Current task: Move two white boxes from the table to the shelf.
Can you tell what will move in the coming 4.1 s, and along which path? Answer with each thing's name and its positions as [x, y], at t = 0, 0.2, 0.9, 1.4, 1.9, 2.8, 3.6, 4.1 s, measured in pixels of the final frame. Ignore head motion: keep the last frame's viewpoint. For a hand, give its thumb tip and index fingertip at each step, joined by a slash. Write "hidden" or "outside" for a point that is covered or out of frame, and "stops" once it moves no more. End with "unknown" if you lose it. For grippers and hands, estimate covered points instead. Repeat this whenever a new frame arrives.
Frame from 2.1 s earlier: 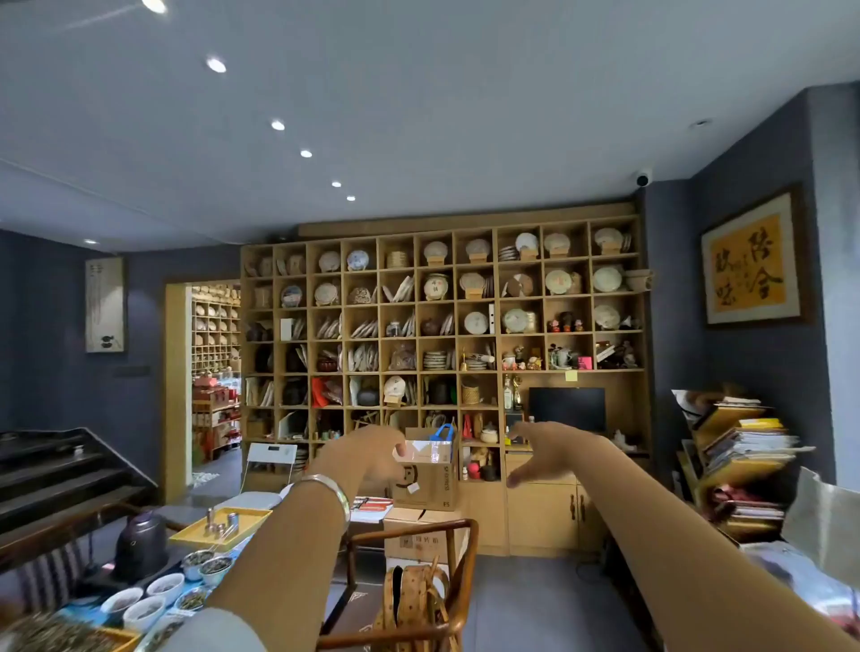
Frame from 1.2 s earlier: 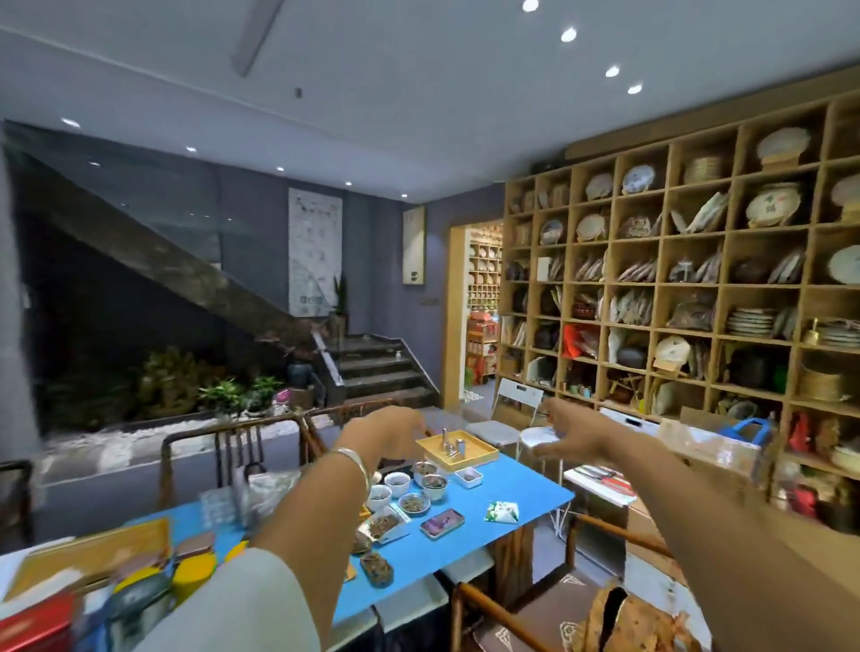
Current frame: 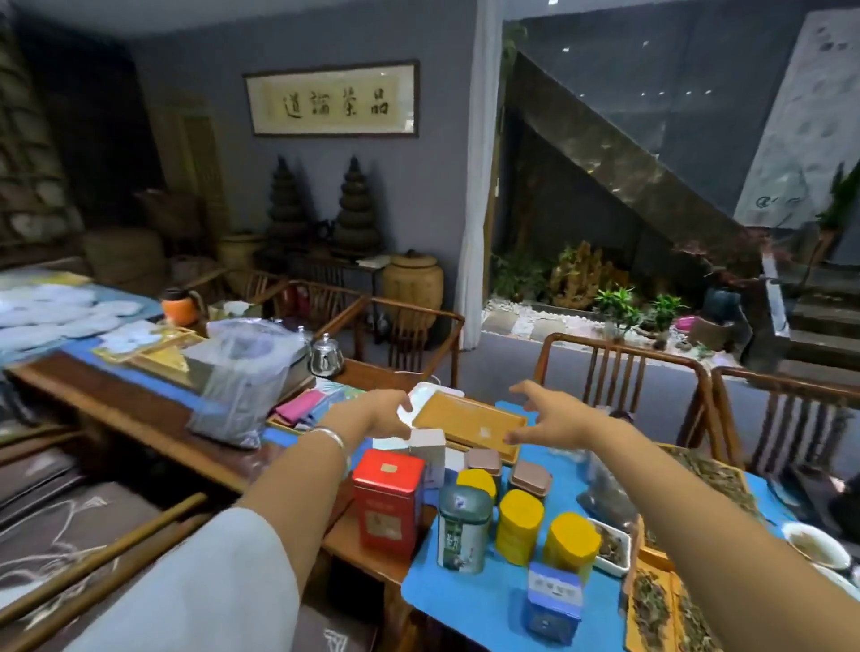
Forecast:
pale green-white tea box: [391, 446] [391, 446] [391, 446] [391, 455] [397, 403] outside hidden hidden
pinkish-white tea box: [427, 456] [427, 456] [427, 456] [428, 453] [436, 403] outside hidden hidden
left hand: [407, 434]/[407, 408] [393, 423]/[392, 402] [367, 446]/[356, 435] [383, 472]/[383, 452] [393, 411]/[391, 394] outside unknown
right hand: [499, 440]/[510, 390] [471, 420]/[474, 380] [442, 447]/[443, 421] [438, 462]/[430, 441] [436, 404]/[442, 385] outside unknown

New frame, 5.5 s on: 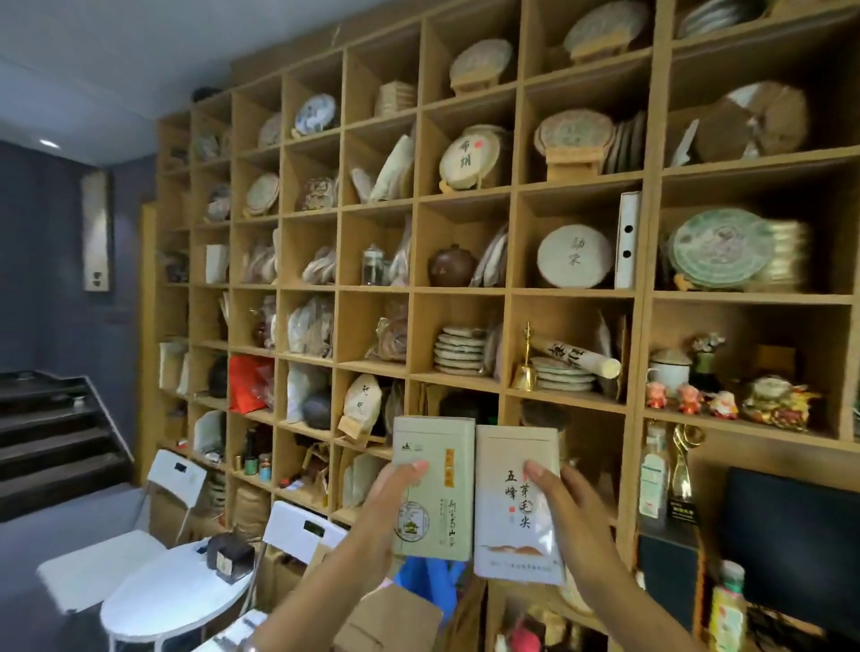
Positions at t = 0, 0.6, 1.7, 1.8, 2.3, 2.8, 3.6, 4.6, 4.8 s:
pale green-white tea box: [433, 487] [412, 402] [452, 362] stops
pinkish-white tea box: [519, 503] [454, 393] [463, 354] stops
left hand: [427, 469]/[430, 465] [410, 378]/[407, 386] [439, 346]/[441, 346] [438, 349]/[440, 348] [431, 353]/[435, 347] [436, 379]/[433, 346] stops
right hand: [528, 471]/[526, 469] [459, 380]/[461, 382] [470, 348]/[480, 348] [468, 349]/[484, 345] [463, 367]/[478, 360] [461, 377]/[482, 359] stops

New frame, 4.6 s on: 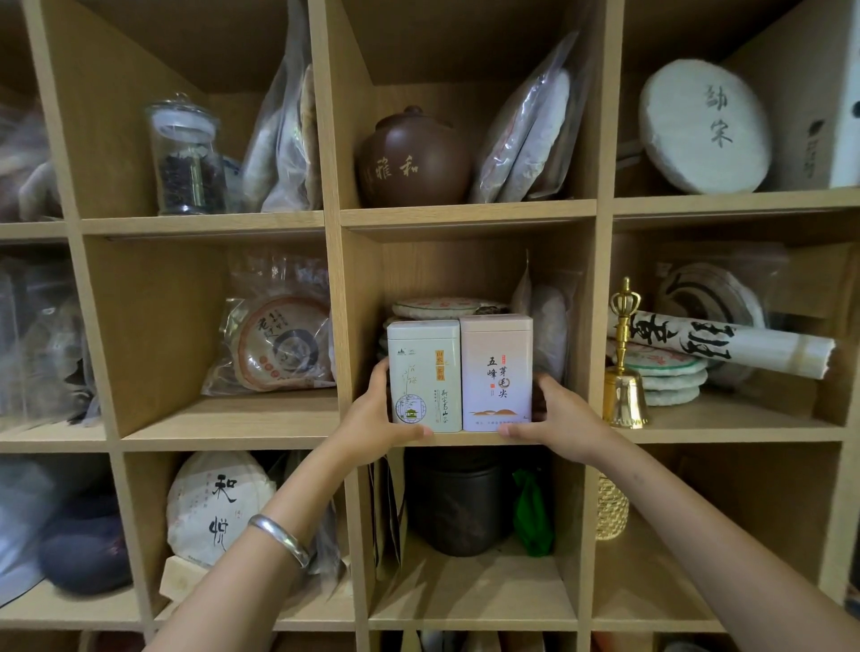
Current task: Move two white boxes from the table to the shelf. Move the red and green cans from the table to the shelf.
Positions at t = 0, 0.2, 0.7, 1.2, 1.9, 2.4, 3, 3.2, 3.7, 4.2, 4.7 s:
left hand: [429, 433]/[394, 354] [428, 434]/[395, 354] [422, 453]/[380, 364] [461, 480]/[454, 438] [858, 610]/[848, 556] outside unknown
right hand: [498, 430]/[519, 377] [498, 430]/[520, 377] [510, 442]/[532, 379] [574, 470]/[577, 425] outside outside unknown

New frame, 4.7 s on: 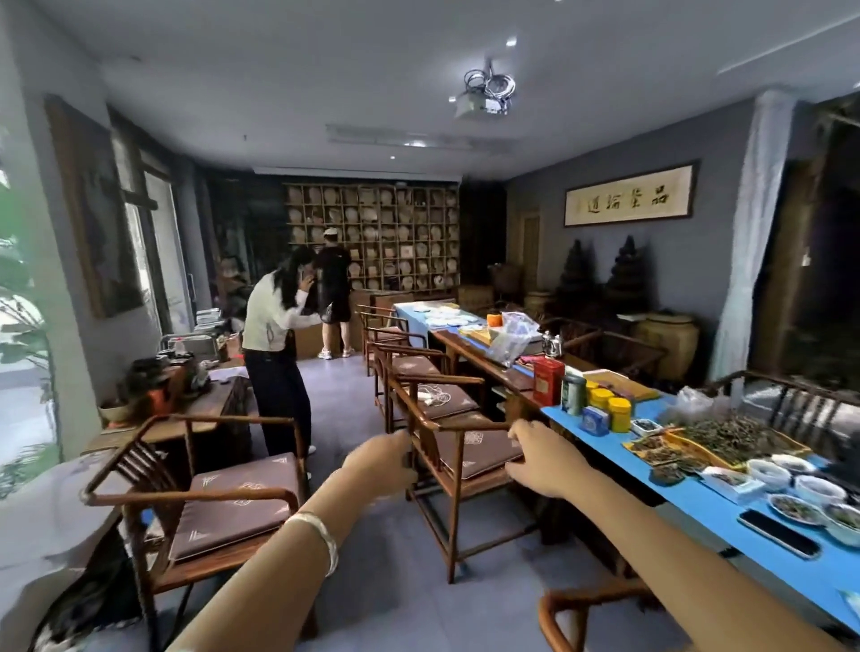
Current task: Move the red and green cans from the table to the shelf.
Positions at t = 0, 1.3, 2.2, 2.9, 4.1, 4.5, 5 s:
red tea can: [547, 380] [547, 380] [547, 380] [549, 377] [578, 348] [587, 356] [523, 422]
green tea can: [574, 393] [574, 393] [574, 393] [575, 390] [597, 358] [579, 370] [458, 437]
left hand: [413, 466]/[410, 448] [522, 349]/[521, 345] [540, 359]/[543, 350] [538, 382]/[543, 377] [573, 338]/[591, 345] [573, 339]/[608, 353] [515, 388]/[535, 414]
right hand: [503, 463]/[509, 436] [573, 356]/[583, 349] [568, 373]/[581, 368] [568, 381]/[578, 373] [591, 333]/[611, 342] [571, 337]/[592, 344] [463, 389]/[464, 397]

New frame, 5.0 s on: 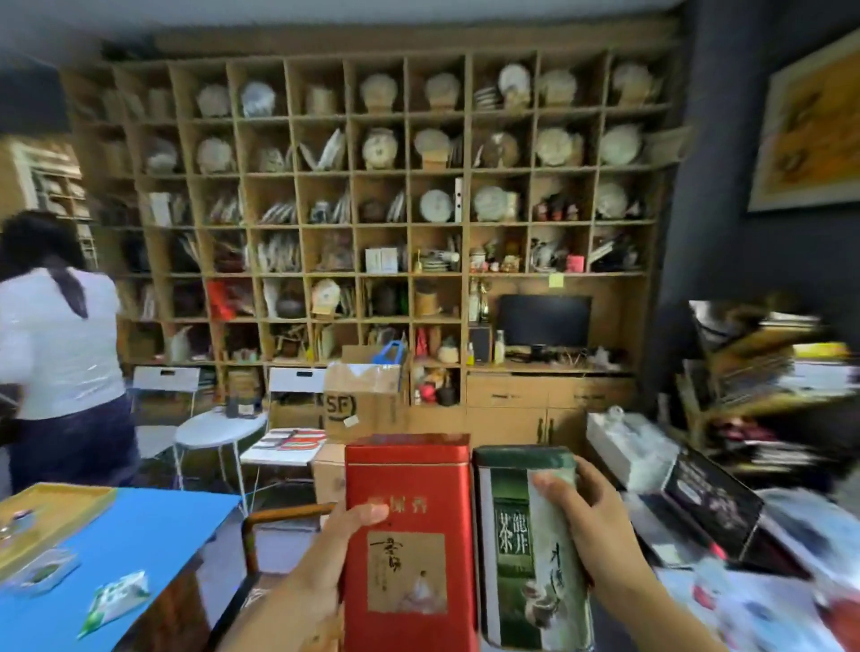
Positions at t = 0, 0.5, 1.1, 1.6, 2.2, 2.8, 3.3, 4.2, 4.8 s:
red tea can: [408, 548] [448, 393] [440, 353] [434, 323] [375, 309] [308, 287] [310, 255] [322, 256] [323, 257]
green tea can: [532, 548] [516, 379] [486, 341] [468, 319] [403, 299] [336, 283] [333, 253] [340, 254] [342, 259]
left hand: [399, 533]/[406, 509] [442, 369]/[432, 366] [440, 335]/[433, 339] [439, 309]/[428, 315] [376, 292]/[365, 298] [306, 271]/[300, 273] [303, 244]/[303, 246] [312, 244]/[313, 247] [314, 244]/[314, 245]
right hand: [528, 477]/[532, 468] [503, 350]/[515, 345] [481, 312]/[484, 312] [467, 298]/[467, 294] [403, 279]/[399, 280] [335, 266]/[334, 268] [333, 240]/[333, 240] [337, 241]/[346, 240] [339, 247]/[349, 245]

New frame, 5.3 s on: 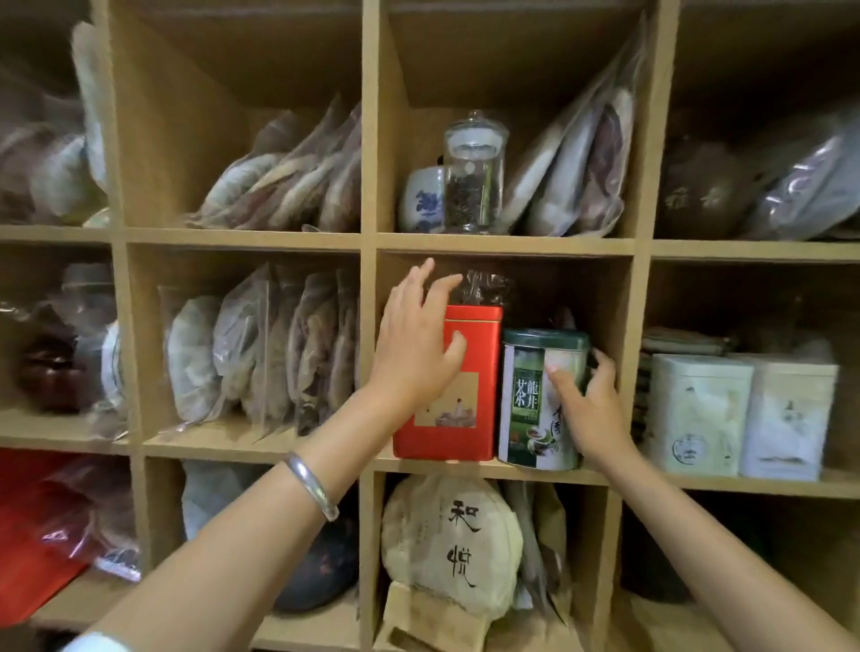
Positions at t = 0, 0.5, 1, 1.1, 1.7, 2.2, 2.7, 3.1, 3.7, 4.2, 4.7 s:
left hand: [460, 328]/[457, 273] [473, 370]/[464, 298] [470, 373]/[459, 299] [469, 374]/[460, 299] [468, 372]/[462, 297] [468, 372]/[462, 298] [467, 374]/[464, 298] stops
right hand: [545, 366]/[591, 347] [532, 440]/[564, 403] [533, 442]/[561, 387] stops

